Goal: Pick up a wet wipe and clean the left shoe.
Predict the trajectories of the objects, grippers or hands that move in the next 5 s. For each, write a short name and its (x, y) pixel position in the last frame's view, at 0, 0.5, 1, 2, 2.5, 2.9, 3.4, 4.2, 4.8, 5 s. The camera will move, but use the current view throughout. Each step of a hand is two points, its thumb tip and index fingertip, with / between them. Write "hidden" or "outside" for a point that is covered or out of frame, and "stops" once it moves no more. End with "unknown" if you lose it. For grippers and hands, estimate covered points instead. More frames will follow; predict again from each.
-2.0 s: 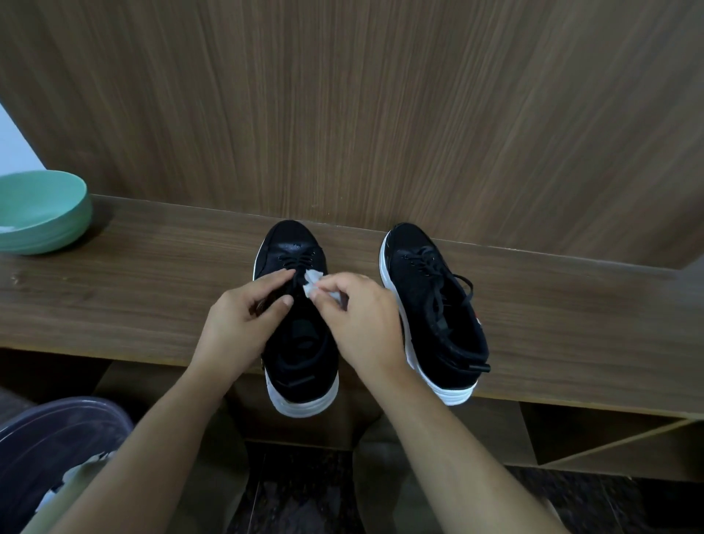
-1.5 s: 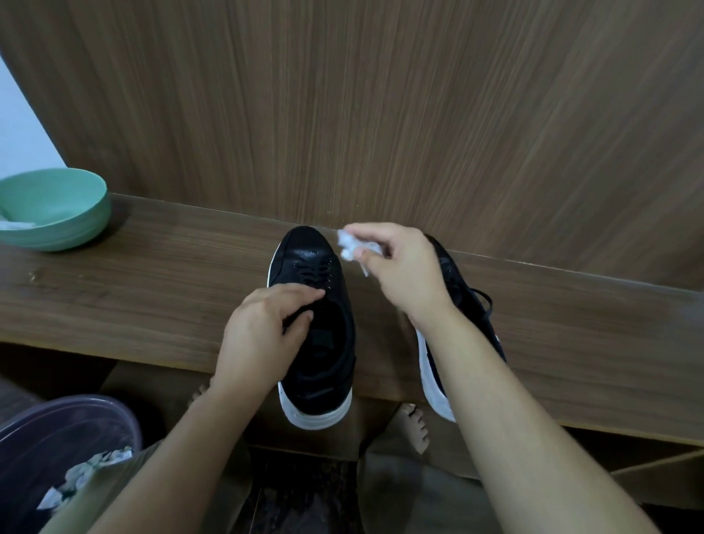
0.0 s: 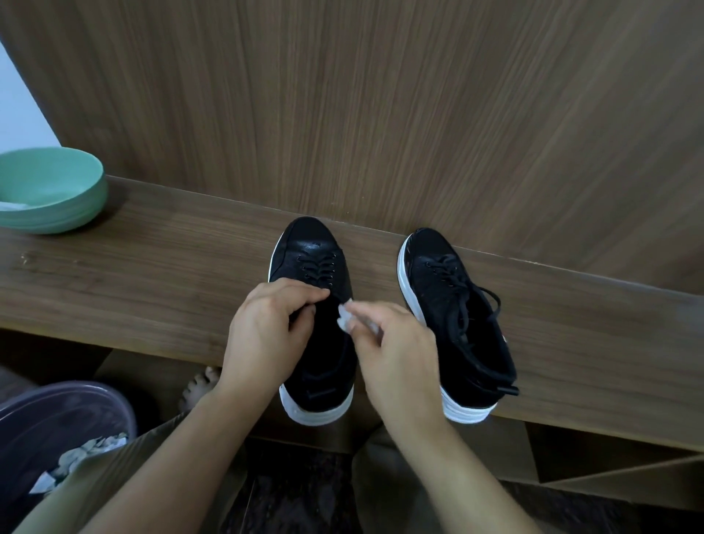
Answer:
white wet wipe: (348, 317) (364, 341) (381, 302) (366, 290) (318, 288) (332, 307) (347, 318) (354, 286) (395, 228) (314, 254)
black sneaker with white sole: (312, 319) (314, 320) (316, 319) (316, 319) (322, 328) (326, 327) (325, 327) (325, 326) (322, 323) (319, 320)
left hand: (307, 309)/(325, 291) (313, 309)/(315, 265) (284, 305)/(288, 279) (310, 302)/(305, 309) (318, 289)/(311, 298) (314, 292)/(301, 307) (315, 292)/(301, 306) (316, 294)/(306, 307) (315, 287)/(307, 268) (322, 299)/(318, 271)
right hand: (350, 315)/(341, 297) (333, 334)/(343, 330) (373, 307)/(388, 323) (373, 283)/(361, 251) (326, 285)/(316, 281) (337, 312)/(333, 297) (351, 319)/(361, 310) (362, 293)/(352, 271) (405, 238)/(392, 220) (324, 249)/(313, 244)

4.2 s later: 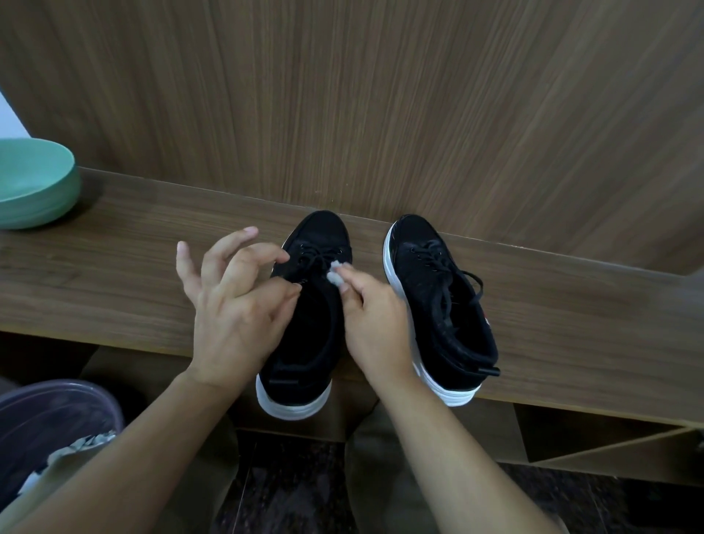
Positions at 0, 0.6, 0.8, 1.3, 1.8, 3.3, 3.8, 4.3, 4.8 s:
white wet wipe: (336, 274) (373, 211) (294, 241) (321, 234) (349, 303) (245, 274) (258, 265) (273, 253) (197, 252)
left hand: (295, 283)/(286, 296) (293, 275)/(286, 257) (302, 288)/(298, 260) (294, 283)/(302, 263) (253, 264)/(266, 261) (293, 322)/(294, 300) (293, 320)/(295, 301) (288, 291)/(278, 251) (179, 240)/(180, 231)
right hand: (344, 281)/(334, 259) (386, 224)/(371, 206) (307, 238)/(295, 234) (339, 232)/(324, 230) (362, 302)/(355, 284) (274, 267)/(268, 276) (278, 276)/(272, 287) (307, 263)/(278, 262) (370, 253)/(368, 239)

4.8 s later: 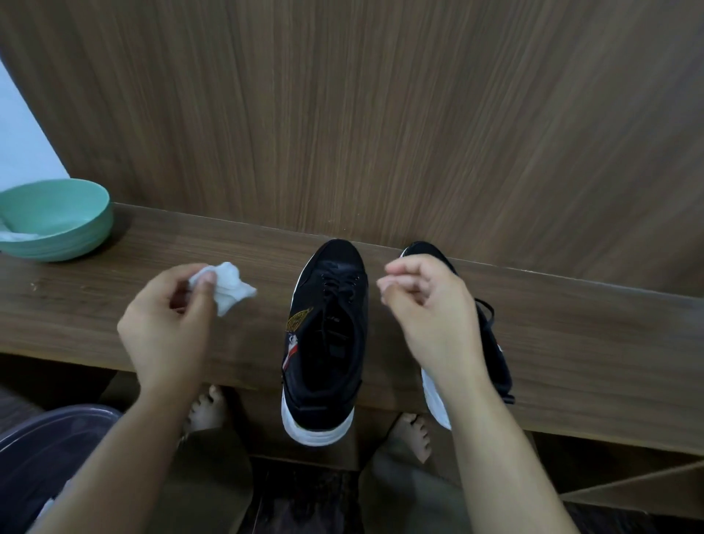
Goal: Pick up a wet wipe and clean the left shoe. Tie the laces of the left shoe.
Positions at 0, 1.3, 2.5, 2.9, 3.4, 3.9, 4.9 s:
white wet wipe: (225, 286) (174, 328) stops
black sneaker with white sole: (326, 340) (324, 340) (328, 351) (329, 353) (328, 360) (327, 368) (325, 351)
left hand: (206, 273)/(207, 264) (284, 284)/(291, 280) (363, 131)/(371, 138) (368, 150)/(375, 159) (380, 150)/(369, 168) (378, 136)/(372, 161) (220, 210)/(232, 206)
right hand: (384, 284)/(382, 270) (363, 266)/(354, 284) (374, 168)/(384, 152) (371, 174)/(387, 143) (379, 143)/(372, 130) (355, 143)/(373, 170) (479, 220)/(462, 229)

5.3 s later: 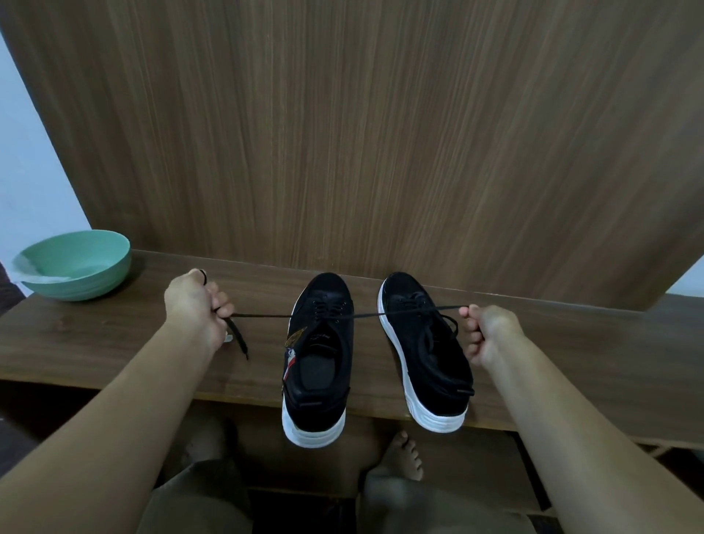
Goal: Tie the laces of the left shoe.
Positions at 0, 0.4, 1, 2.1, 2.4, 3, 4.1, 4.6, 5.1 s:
left hand: (205, 280)/(212, 274) (298, 307)/(298, 299) (326, 296)/(328, 314) (292, 301)/(289, 305) (275, 292)/(271, 289) (337, 250)/(337, 242) (323, 304)/(326, 306) (326, 302)/(329, 303) (315, 295)/(317, 299)
right hand: (469, 312)/(460, 313) (458, 259)/(451, 273) (344, 194)/(349, 202) (351, 296)/(336, 297) (343, 307)/(333, 315) (324, 303)/(334, 333) (332, 308)/(327, 306) (352, 301)/(342, 296) (409, 295)/(397, 303)

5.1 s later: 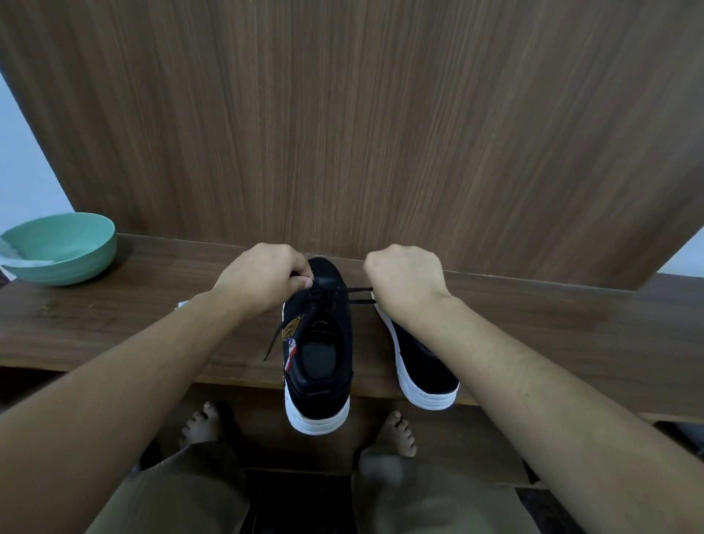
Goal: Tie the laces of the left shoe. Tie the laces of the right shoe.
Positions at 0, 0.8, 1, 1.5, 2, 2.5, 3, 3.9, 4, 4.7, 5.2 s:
black sneaker with white sole: (317, 345) (318, 344) (318, 344) (316, 342) (277, 340) stops
black sneaker with white sole: (417, 336) (417, 336) (417, 336) (417, 336) (417, 336) (417, 329) (361, 334) (369, 346) (370, 348) (373, 347) (364, 343)
left hand: (306, 275)/(308, 280) (282, 290)/(282, 289) (270, 303)/(268, 296) (298, 348)/(295, 339) (249, 339)/(250, 333) (248, 317)/(257, 317) (312, 331)/(322, 313) (350, 252)/(351, 262) (351, 236)/(352, 248) (315, 106)/(337, 132) (315, 91)/(357, 127)
right hand: (400, 273)/(388, 281) (389, 314)/(390, 326) (367, 313)/(375, 339) (336, 341)/(344, 333) (286, 339)/(295, 332) (446, 332)/(456, 319) (384, 346)/(381, 354) (409, 284)/(385, 248) (404, 265)/(393, 238) (440, 133)/(437, 143) (404, 133)/(397, 136)

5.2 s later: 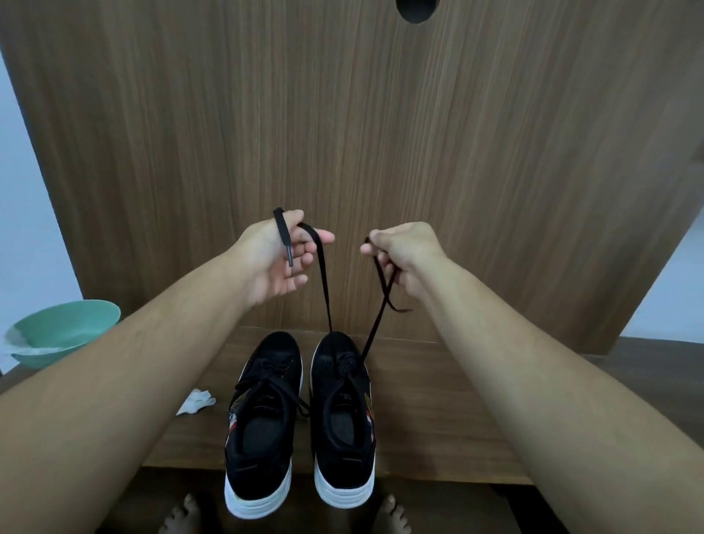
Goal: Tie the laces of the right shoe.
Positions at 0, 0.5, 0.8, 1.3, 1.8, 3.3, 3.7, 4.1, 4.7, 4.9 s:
left hand: (304, 214)/(336, 238) (314, 224)/(343, 272) (317, 226)/(361, 281) (358, 267)/(351, 281) (356, 263)/(349, 279) (291, 339)/(271, 329) (279, 358)/(257, 360) (357, 349)/(322, 355) (340, 329)/(334, 353) (337, 323)/(331, 346)
right hand: (374, 237)/(369, 240) (341, 255)/(339, 256) (359, 254)/(357, 248) (364, 283)/(354, 278) (352, 283)/(360, 273) (449, 339)/(445, 346) (482, 394)/(489, 402) (415, 294)/(412, 302) (366, 357)/(362, 354) (347, 367)/(341, 358)

